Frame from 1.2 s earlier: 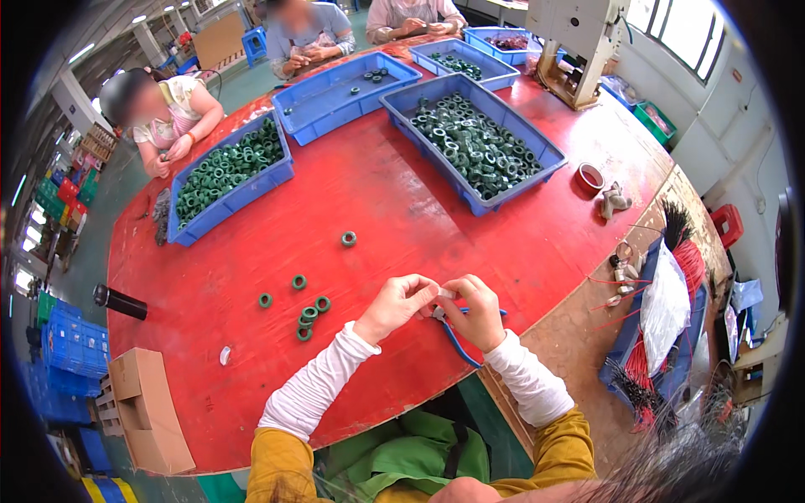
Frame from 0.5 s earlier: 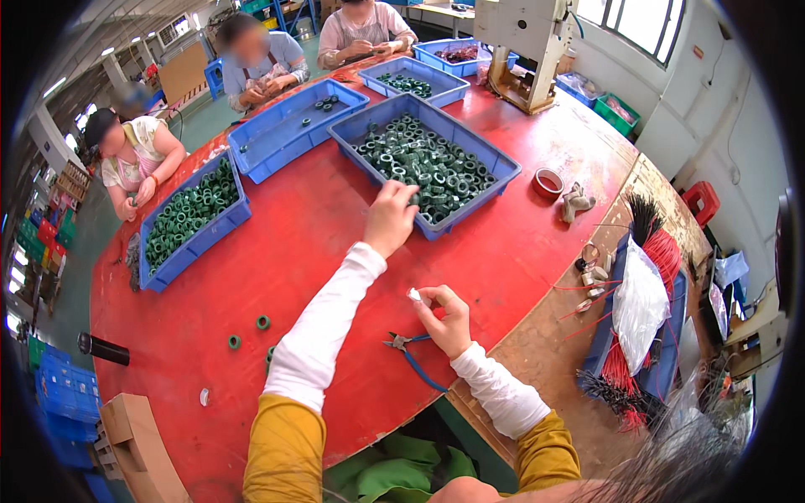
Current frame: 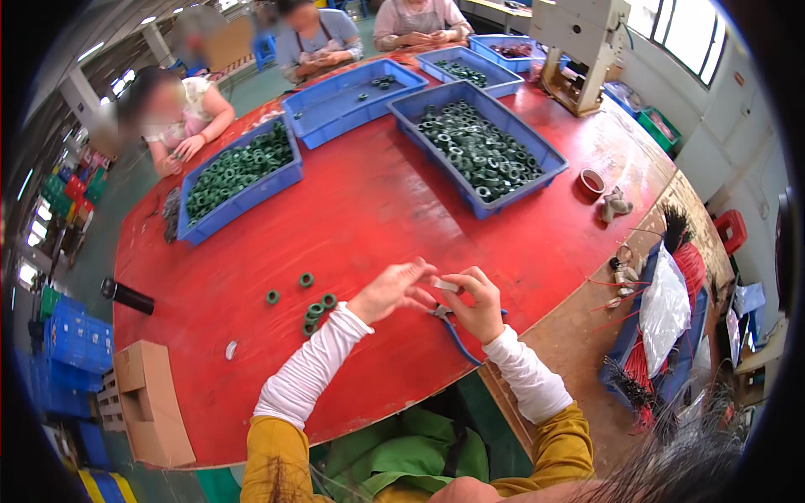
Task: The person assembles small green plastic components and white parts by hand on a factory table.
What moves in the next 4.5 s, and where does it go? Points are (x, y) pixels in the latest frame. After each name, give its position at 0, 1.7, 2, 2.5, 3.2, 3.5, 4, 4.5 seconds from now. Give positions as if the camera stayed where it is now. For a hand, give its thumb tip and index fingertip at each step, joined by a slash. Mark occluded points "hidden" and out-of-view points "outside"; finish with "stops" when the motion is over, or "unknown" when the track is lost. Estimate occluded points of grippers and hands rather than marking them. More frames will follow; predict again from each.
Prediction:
green ring: (309, 331) (309, 331) (309, 331) (309, 331) (309, 331) (317, 339) (329, 353) (371, 381)
white tape strip: (445, 285) (376, 362) (374, 371) (371, 388) (369, 389) (381, 369) (391, 350) (392, 350)
left hand: (423, 259)/(439, 269) (351, 380)/(345, 372) (326, 342)/(318, 332) (366, 390)/(377, 383) (373, 372)/(375, 376) (323, 334)/(322, 331) (332, 354)/(334, 357) (363, 375)/(371, 373)
right hand: (450, 291)/(451, 277) (388, 369)/(379, 366) (382, 378)/(368, 375) (385, 403)/(373, 399) (381, 413)/(374, 404) (387, 400)/(380, 385) (386, 379)/(383, 363) (392, 373)/(387, 365)

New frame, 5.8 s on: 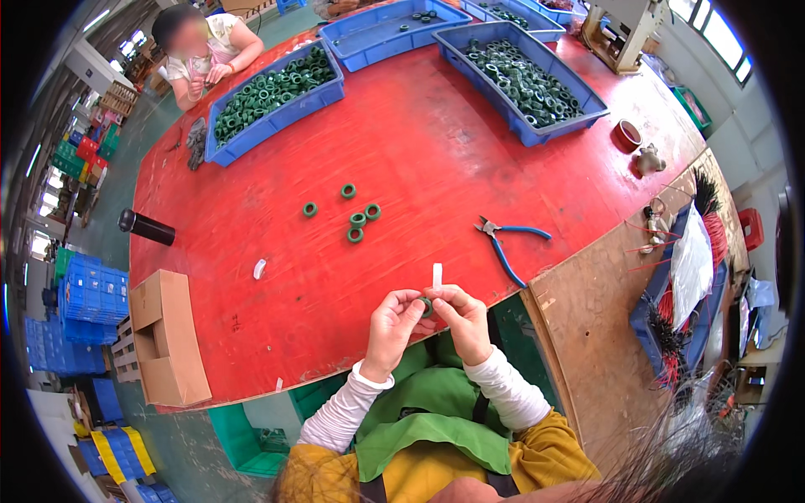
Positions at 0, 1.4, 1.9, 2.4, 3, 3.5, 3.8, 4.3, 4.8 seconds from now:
white tape strip: (436, 277) (423, 302) (420, 298) (412, 308) (425, 314) (431, 292) (423, 315) (426, 314) (435, 298)
left hand: (420, 302)/(422, 296) (402, 310)/(410, 301) (402, 303)/(408, 294) (402, 300)/(405, 292) (411, 301)/(413, 293) (417, 314)/(418, 299) (415, 313)/(417, 303) (413, 303)/(415, 295) (411, 303)/(413, 294)
right hand: (439, 302)/(432, 292) (430, 309)/(422, 297) (432, 300)/(426, 288) (436, 306)/(433, 286) (431, 317)/(431, 312) (433, 298)/(434, 288) (433, 307)/(428, 299) (434, 318)/(433, 303) (442, 297)/(445, 287)

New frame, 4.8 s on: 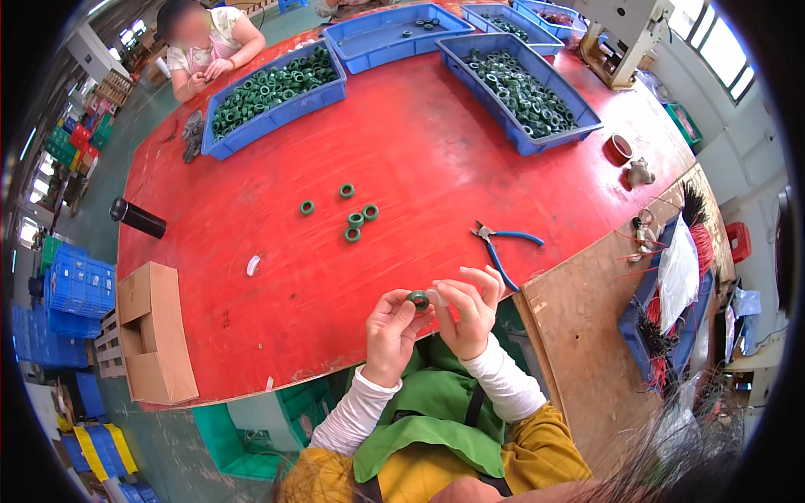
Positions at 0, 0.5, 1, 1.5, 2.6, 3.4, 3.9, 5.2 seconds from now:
white tape strip: (434, 298) (432, 294) (423, 320) (425, 322) (429, 303) (425, 320) (438, 323) (425, 325)
left hand: (408, 303)/(410, 294) (412, 312)/(417, 301) (414, 310)/(420, 301) (411, 302)/(416, 296) (414, 311)/(423, 303) (413, 306)/(419, 298) (409, 301)/(414, 294) (416, 313)/(423, 305)
right hand: (440, 297)/(444, 287) (436, 298)/(441, 287) (436, 316)/(433, 305) (425, 327)/(429, 317) (438, 310)/(429, 289) (433, 322)/(433, 307) stops

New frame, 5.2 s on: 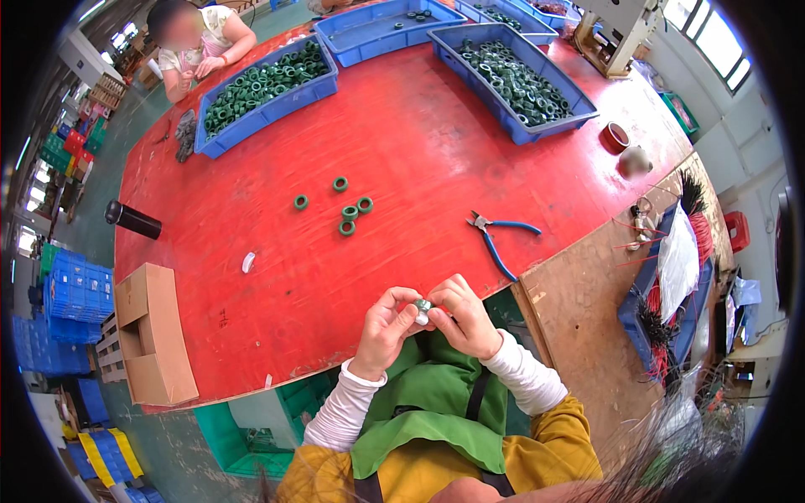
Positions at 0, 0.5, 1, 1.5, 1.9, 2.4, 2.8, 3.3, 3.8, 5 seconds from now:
white tape strip: (421, 318) (420, 316) (449, 307) (446, 283) (431, 297) (422, 323) (421, 316) (452, 296) (436, 277) (424, 311)
right hand: (433, 313)/(434, 304) (426, 318)/(430, 309) (437, 310)/(451, 297) (442, 286)/(452, 277) (437, 300)/(428, 283) (440, 310)/(434, 284) (429, 320)/(429, 309) (446, 298)/(457, 289) (434, 284)/(441, 277) (432, 313)/(434, 297)

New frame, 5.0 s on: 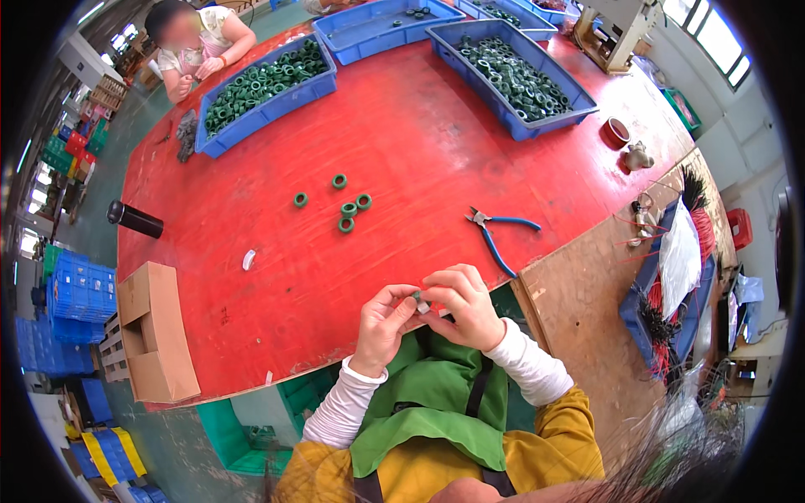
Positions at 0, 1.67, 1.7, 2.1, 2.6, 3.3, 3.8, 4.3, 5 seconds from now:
green ring: (419, 298) (409, 287) (409, 285) (406, 288) (402, 286) (413, 287) (420, 289) (425, 307) (409, 311)
white tape strip: (423, 307) (416, 311) (415, 311) (420, 309) (426, 308) (417, 331) (436, 330) (450, 271) (422, 301)
left hand: (409, 299)/(416, 290) (402, 288)/(405, 280) (401, 287)/(403, 279) (395, 287)/(398, 283) (393, 287)/(394, 283) (398, 288)/(403, 283) (407, 292)/(410, 285) (415, 307)/(420, 297) (395, 304)/(408, 298)
right hand: (430, 309)/(432, 293) (411, 321)/(420, 306) (409, 321)/(418, 306) (439, 320)/(424, 311) (442, 331)/(431, 320) (433, 323)/(416, 316) (430, 319)/(431, 311) (438, 285)/(444, 268) (432, 314)/(416, 282)

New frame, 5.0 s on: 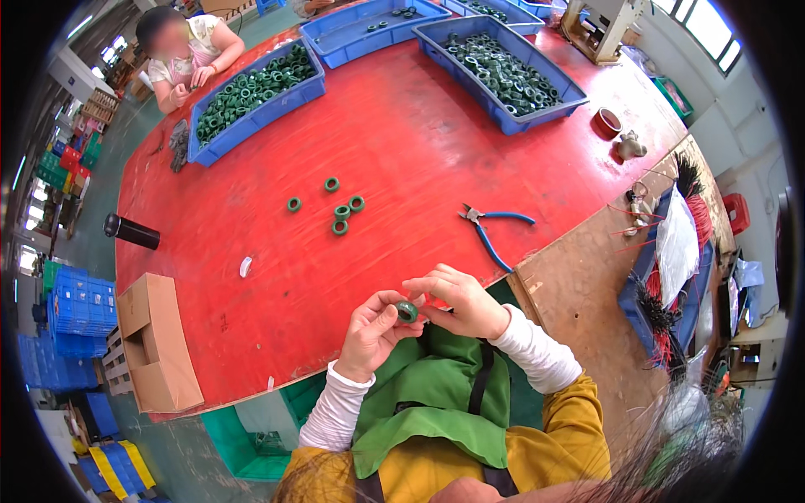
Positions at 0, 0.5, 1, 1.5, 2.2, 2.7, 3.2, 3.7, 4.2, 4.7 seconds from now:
green ring: (406, 311) (407, 315) (411, 317) (408, 298) (394, 304) (403, 305) (402, 304) (400, 306) (382, 310) (387, 309)
white tape strip: (419, 301) (421, 302) (419, 306) (397, 308) (388, 315) (398, 315) (396, 314) (398, 316) (382, 319) (395, 321)
left hand: (391, 305)/(405, 298) (389, 307)/(406, 302) (393, 307)/(412, 302) (386, 298)/(398, 288) (376, 310)/(387, 294) (383, 309)/(394, 296) (384, 307)/(394, 297) (381, 307)/(392, 298) (368, 314)/(374, 304) (378, 310)/(382, 298)
right hand: (429, 313)/(412, 282) (427, 311)/(412, 291) (429, 309)/(421, 298) (430, 304)/(422, 285) (604, 355)/(517, 375) (667, 396)/(621, 430) (607, 409)/(604, 338) (601, 419)/(590, 384) (453, 384)/(439, 359) (400, 325)/(394, 316)

